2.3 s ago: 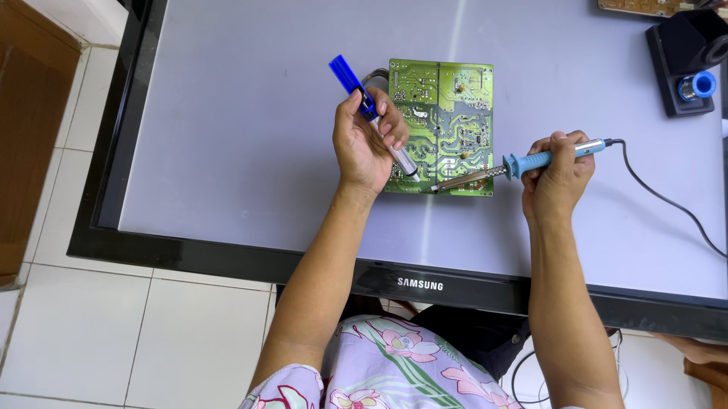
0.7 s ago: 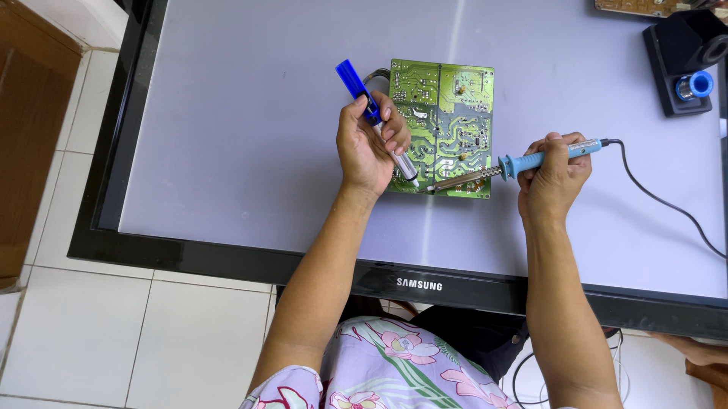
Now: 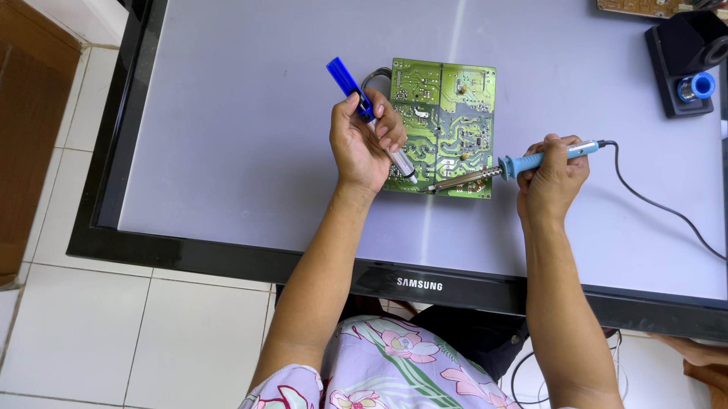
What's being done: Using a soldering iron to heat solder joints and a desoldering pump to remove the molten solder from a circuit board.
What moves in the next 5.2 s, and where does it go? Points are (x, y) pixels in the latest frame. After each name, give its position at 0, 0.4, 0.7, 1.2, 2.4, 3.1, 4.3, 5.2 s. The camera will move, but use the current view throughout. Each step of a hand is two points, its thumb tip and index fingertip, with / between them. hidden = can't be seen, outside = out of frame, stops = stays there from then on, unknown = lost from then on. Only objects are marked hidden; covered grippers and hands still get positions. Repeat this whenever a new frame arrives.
light blue soldering iron: (519, 165) (522, 166) (523, 166) (524, 166) (523, 167) (526, 167) (524, 169) (544, 166)
right hand: (549, 136)/(550, 151) (555, 133)/(554, 153) (556, 135)/(555, 153) (563, 137)/(561, 157) (560, 137)/(560, 158) (563, 138)/(563, 158) (561, 139)/(564, 159) (584, 142)/(586, 163)

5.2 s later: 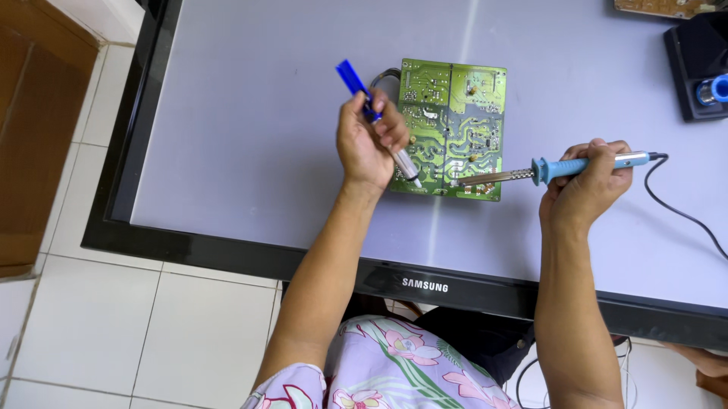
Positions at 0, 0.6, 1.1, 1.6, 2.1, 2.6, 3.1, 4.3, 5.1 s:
blue and silver desoldering pump: (381, 126) (390, 126) (386, 121) (390, 122) (390, 122) (391, 123) (393, 124) (397, 127) (361, 129)
light blue soldering iron: (554, 169) (536, 171) (535, 170) (534, 170) (535, 169) (533, 170) (534, 169) (542, 168) (536, 167)
left hand: (364, 97)/(377, 113) (388, 94)/(392, 113) (391, 96)/(390, 106) (395, 97)/(395, 109) (394, 97)/(394, 110) (396, 97)/(395, 110) (397, 99)/(399, 108) (406, 102)/(404, 109) (309, 88)/(350, 128)
right hand: (596, 146)/(598, 167) (573, 141)/(575, 161) (574, 141)/(572, 161) (574, 140)/(574, 161) (573, 141)/(574, 160) (569, 143)/(570, 161) (572, 140)/(572, 160) (579, 142)/(582, 160) (575, 138)/(576, 159)

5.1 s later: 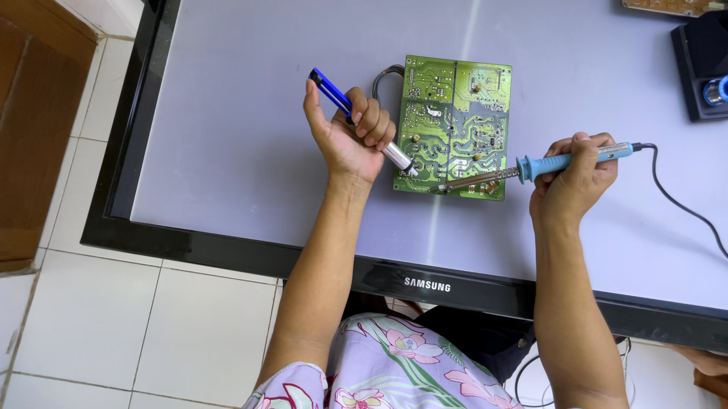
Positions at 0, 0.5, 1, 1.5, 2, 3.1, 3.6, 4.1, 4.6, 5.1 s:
blue and silver desoldering pump: (365, 125) (367, 122) (389, 122) (391, 123) stops
light blue soldering iron: (540, 166) (565, 165) (555, 164) stops
left hand: (312, 83)/(353, 124) (348, 98)/(360, 119) (367, 86)/(385, 106) (371, 85)/(388, 107) (370, 85)/(388, 107) (371, 85)/(388, 108) (371, 85)/(388, 108) (373, 86)/(390, 109) (393, 92)/(396, 108) (393, 91)/(396, 109)
right hand: (581, 137)/(582, 158) (611, 137)/(610, 160) (597, 135)/(598, 156) stops

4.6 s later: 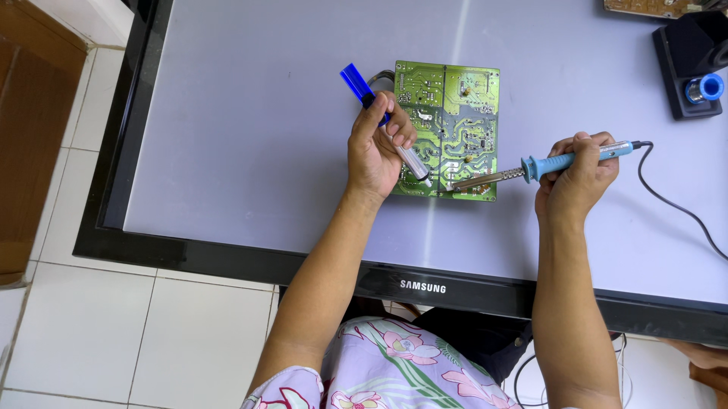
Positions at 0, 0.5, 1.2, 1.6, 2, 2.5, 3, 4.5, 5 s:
light blue soldering iron: (544, 166) (543, 166) (550, 179) (552, 194) (554, 193) (554, 190) (550, 188) stops
left hand: (383, 98)/(388, 113) (383, 97)/(388, 114) (384, 99)/(388, 115) (382, 98)/(386, 114) (392, 100)/(390, 102) (395, 101)/(390, 97) (386, 97)/(393, 101) (410, 111)/(402, 100) (404, 102)/(403, 99)
right hand: (580, 141)/(584, 157) (580, 139)/(584, 155) (599, 151)/(596, 171) (605, 169)/(602, 189) (606, 173)/(602, 191) (605, 170)/(601, 186) (595, 169)/(595, 188) (592, 169)/(595, 187) (589, 168)/(595, 184)

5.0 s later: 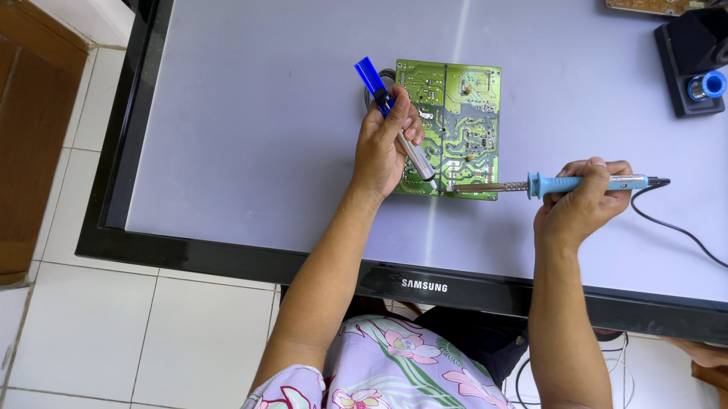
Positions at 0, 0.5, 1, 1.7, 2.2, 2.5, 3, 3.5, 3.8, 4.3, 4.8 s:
blue and silver desoldering pump: (397, 124) (399, 125) (399, 126) (389, 130) (378, 152) (380, 150) (383, 152) (371, 139) (368, 103) (366, 57) (379, 40)
light blue soldering iron: (551, 185) (550, 183) (551, 184) (549, 184) (550, 183) (550, 183) (553, 184) (572, 169) (602, 132) (577, 120) (577, 126)
left hand: (405, 101)/(404, 97) (406, 101)/(406, 99) (407, 101)/(406, 100) (393, 103)/(391, 107) (379, 129)/(375, 132) (383, 130)/(379, 133) (386, 133)/(384, 132) (305, 95)/(356, 127) (291, 48)/(348, 100) (327, 9)/(365, 11) (375, 7)/(400, 32)
right hand: (591, 166)/(597, 183) (590, 166)/(596, 179) (591, 165)/(595, 182) (593, 161)/(592, 181) (593, 162)/(594, 179) (593, 161)/(594, 176) (591, 164)/(600, 180) (634, 148)/(616, 170) (677, 109)/(639, 129) (637, 101)/(616, 119) (641, 105)/(619, 123)

